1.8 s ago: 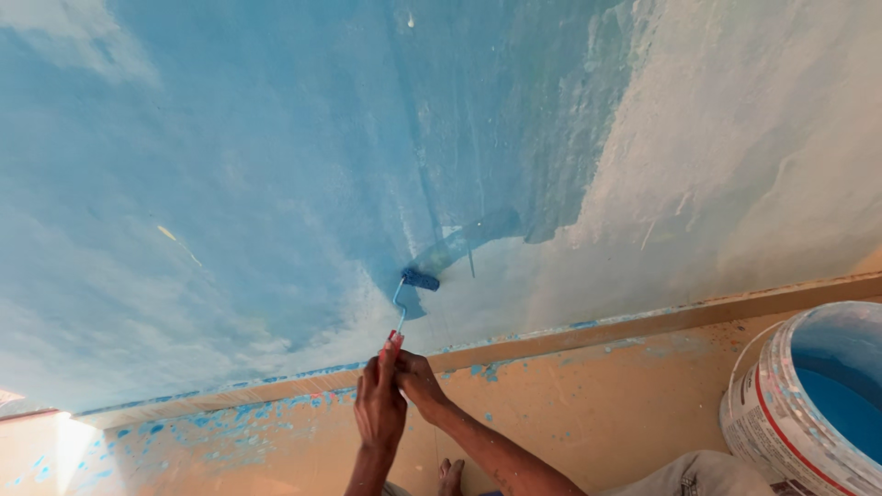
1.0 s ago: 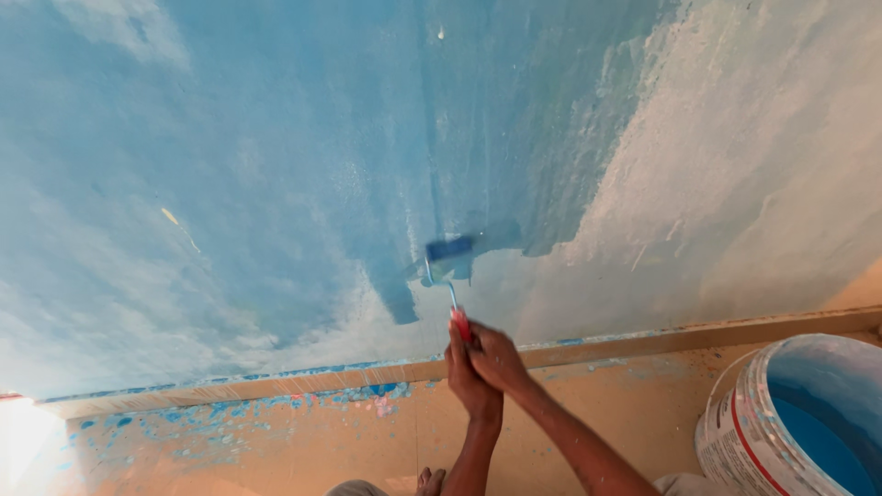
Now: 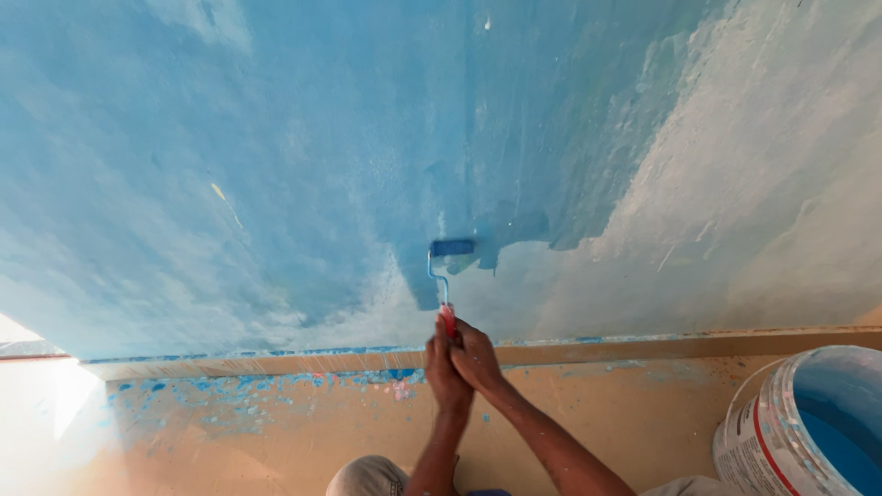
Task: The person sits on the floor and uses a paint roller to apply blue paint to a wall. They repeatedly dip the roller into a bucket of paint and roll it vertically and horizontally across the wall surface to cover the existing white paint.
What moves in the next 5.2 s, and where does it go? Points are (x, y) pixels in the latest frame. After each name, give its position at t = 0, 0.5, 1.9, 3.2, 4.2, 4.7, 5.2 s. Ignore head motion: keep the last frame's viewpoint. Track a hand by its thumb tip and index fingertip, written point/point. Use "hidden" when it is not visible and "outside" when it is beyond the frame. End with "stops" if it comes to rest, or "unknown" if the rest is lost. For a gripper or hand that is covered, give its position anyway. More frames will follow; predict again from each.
small paint roller with red handle: (442, 281) (422, 272) (510, 206) (470, 119) outside outside outside
left hand: (458, 334)/(437, 310) (412, 331)/(401, 303) (515, 278)/(499, 243) (484, 207)/(457, 171) outside outside (763, 160)/(830, 142)
right hand: (450, 333)/(442, 319) (409, 330)/(403, 327) (509, 273)/(500, 260) (478, 201)/(468, 195) (508, 265)/(517, 224) (567, 400)/(573, 377) outside

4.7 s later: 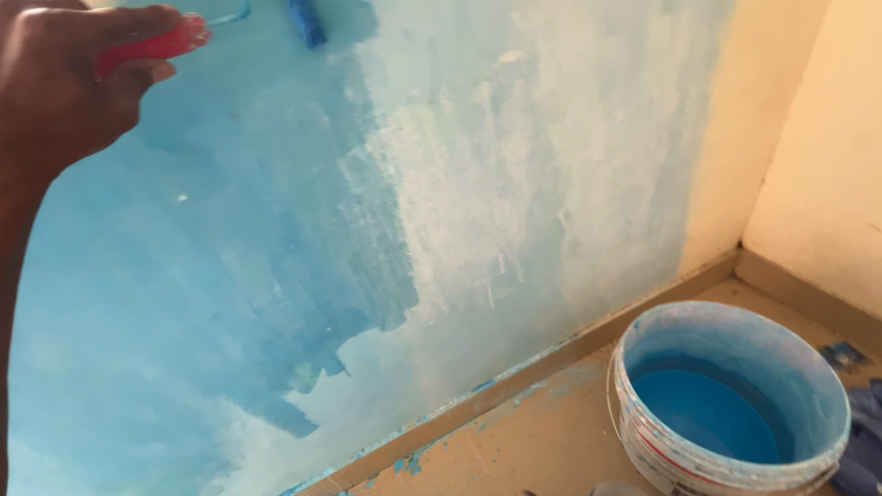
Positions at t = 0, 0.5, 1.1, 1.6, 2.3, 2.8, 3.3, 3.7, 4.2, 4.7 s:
small paint roller with red handle: (227, 22) (523, 157) (652, 299) (722, 377) (718, 367) (545, 318) (387, 378) (204, 483) (286, 431) (406, 366)
left hand: (167, 53)/(185, 24) (452, 217)/(483, 190) (699, 390)/(698, 393) (698, 372)/(695, 374) (708, 399)/(691, 386) (553, 383)/(537, 356) (365, 455)/(347, 418) outside outside/(247, 466) (383, 422)/(371, 392)
right hand: (457, 467)/(462, 437) outside outside outside (789, 491)/(806, 453) (556, 375)/(551, 364) (366, 423)/(357, 432) outside (251, 472)/(246, 476) (390, 403)/(381, 406)

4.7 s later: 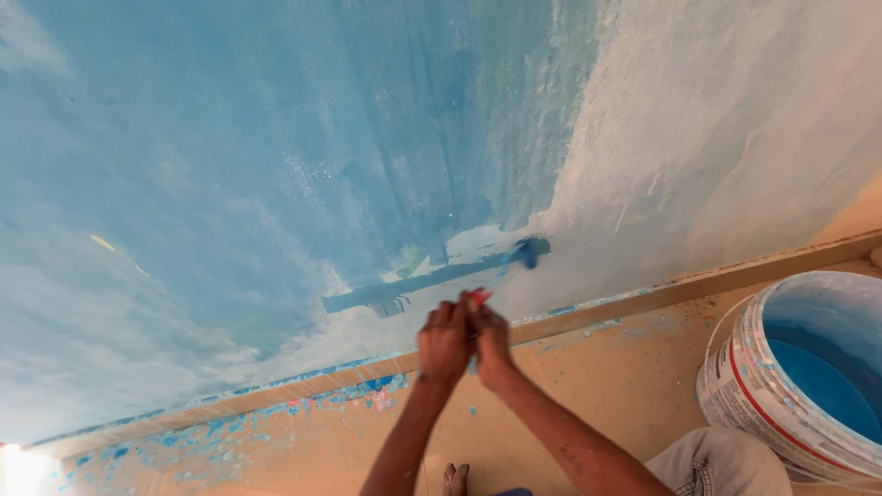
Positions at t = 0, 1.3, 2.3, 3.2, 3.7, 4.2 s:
small paint roller with red handle: (502, 274) (515, 290) (480, 316) (472, 298) (322, 350) (448, 301)
left hand: (470, 324)/(464, 291) (482, 340)/(479, 311) (455, 367)/(445, 339) (448, 343)/(439, 321) (301, 406)/(289, 387) (421, 353)/(416, 328)
right hand: (476, 307)/(464, 307) (489, 321)/(480, 317) (452, 343)/(442, 342) (448, 332)/(439, 335) (296, 391)/(289, 398) (422, 332)/(411, 336)

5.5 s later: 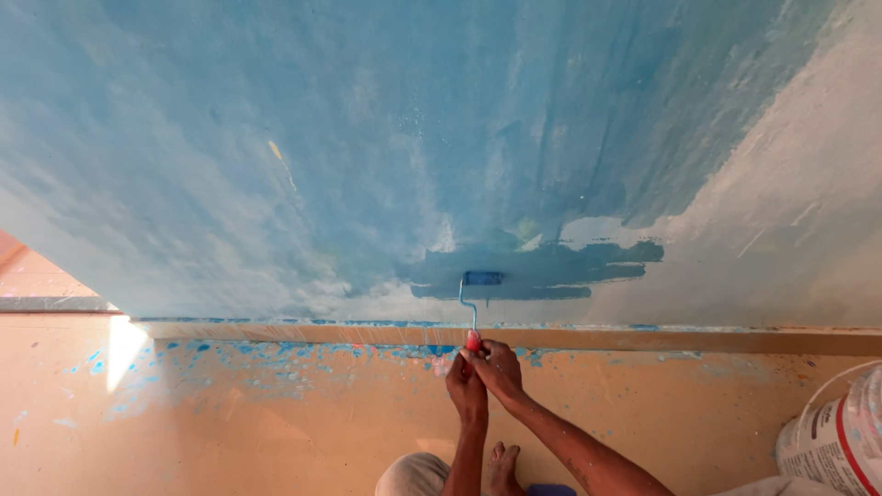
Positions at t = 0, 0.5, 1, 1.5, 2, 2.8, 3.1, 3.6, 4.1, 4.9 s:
small paint roller with red handle: (471, 307) (450, 296) (455, 294) (478, 292) (456, 295) (500, 313) (439, 320) (515, 336) (551, 336) (511, 336)
left hand: (472, 349)/(476, 341) (458, 339)/(460, 326) (477, 331)/(479, 318) (533, 307)/(533, 301) (521, 294)/(523, 290) (554, 321)/(545, 317) (499, 323)/(499, 317) (581, 343)/(567, 340) (606, 351)/(589, 345) (553, 347)/(536, 339)
right hand: (462, 349)/(473, 359) (445, 340)/(461, 342) (464, 335)/(480, 334) (502, 318)/(510, 314) (500, 318)/(499, 321) (524, 338)/(525, 333) (468, 336)/(474, 343) (540, 365)/(540, 363) (576, 368)/(579, 368) (538, 368)/(542, 366)

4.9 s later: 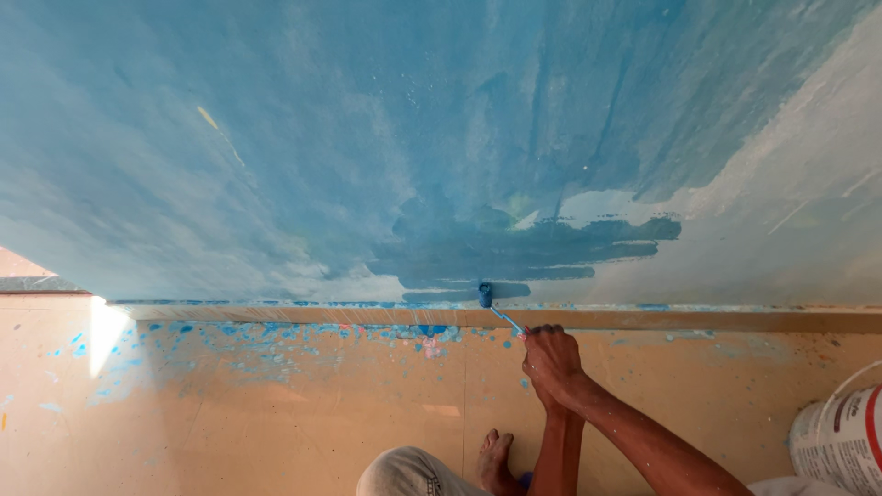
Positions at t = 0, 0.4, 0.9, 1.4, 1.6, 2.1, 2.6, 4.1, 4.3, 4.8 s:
small paint roller with red handle: (503, 316) (446, 310) (402, 307) (416, 302) (392, 301) (378, 297) (394, 293) (412, 316) (405, 305) (455, 307)
left hand: (547, 328)/(529, 319) (520, 326)/(502, 316) (497, 324)/(478, 314) (509, 325)/(491, 312) (499, 321)/(481, 309) (458, 315)/(439, 303) (463, 309)/(443, 297) (375, 359)/(374, 332) (357, 340)/(363, 314) (411, 347)/(419, 316)
right hand: (531, 349)/(536, 346) (477, 344)/(477, 332) (435, 333)/(434, 326) (447, 333)/(447, 324) (432, 326)/(432, 321) (413, 326)/(415, 317) (424, 321)/(424, 311) (378, 330)/(372, 335) (364, 315)/(358, 320) (421, 319)/(417, 322)

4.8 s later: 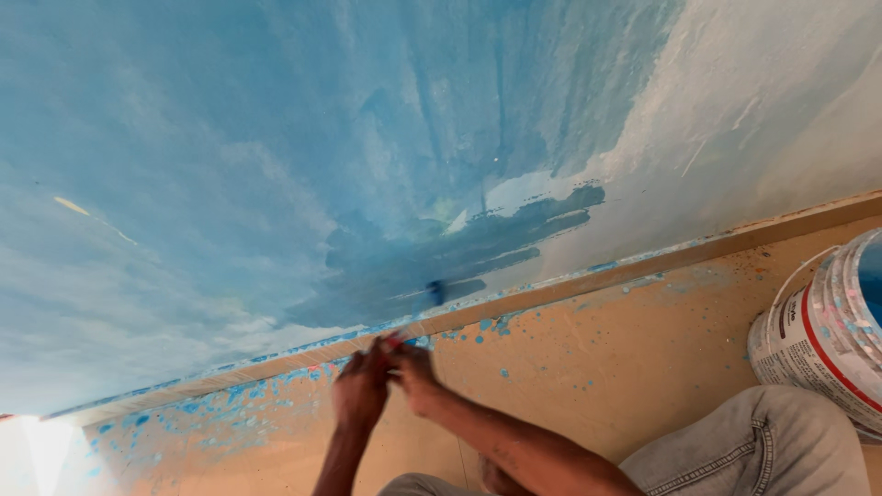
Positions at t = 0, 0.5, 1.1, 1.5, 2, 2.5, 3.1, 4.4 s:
small paint roller with red handle: (413, 317) (451, 293) (496, 282) (438, 303) (562, 260) (514, 273) (460, 286) (536, 248)
left hand: (380, 369)/(379, 336) (412, 342)/(408, 315) (455, 328)/(455, 299) (406, 353)/(402, 327) (527, 302)/(522, 284) (484, 325)/(492, 291) (435, 344)/(426, 316) (508, 301)/(526, 269)
right hand: (381, 339)/(379, 342) (411, 320)/(408, 320) (460, 301)/(457, 302) (406, 328)/(405, 330) (530, 280)/(521, 285) (487, 305)/(480, 301) (436, 320)/(431, 322) (506, 280)/(497, 287)

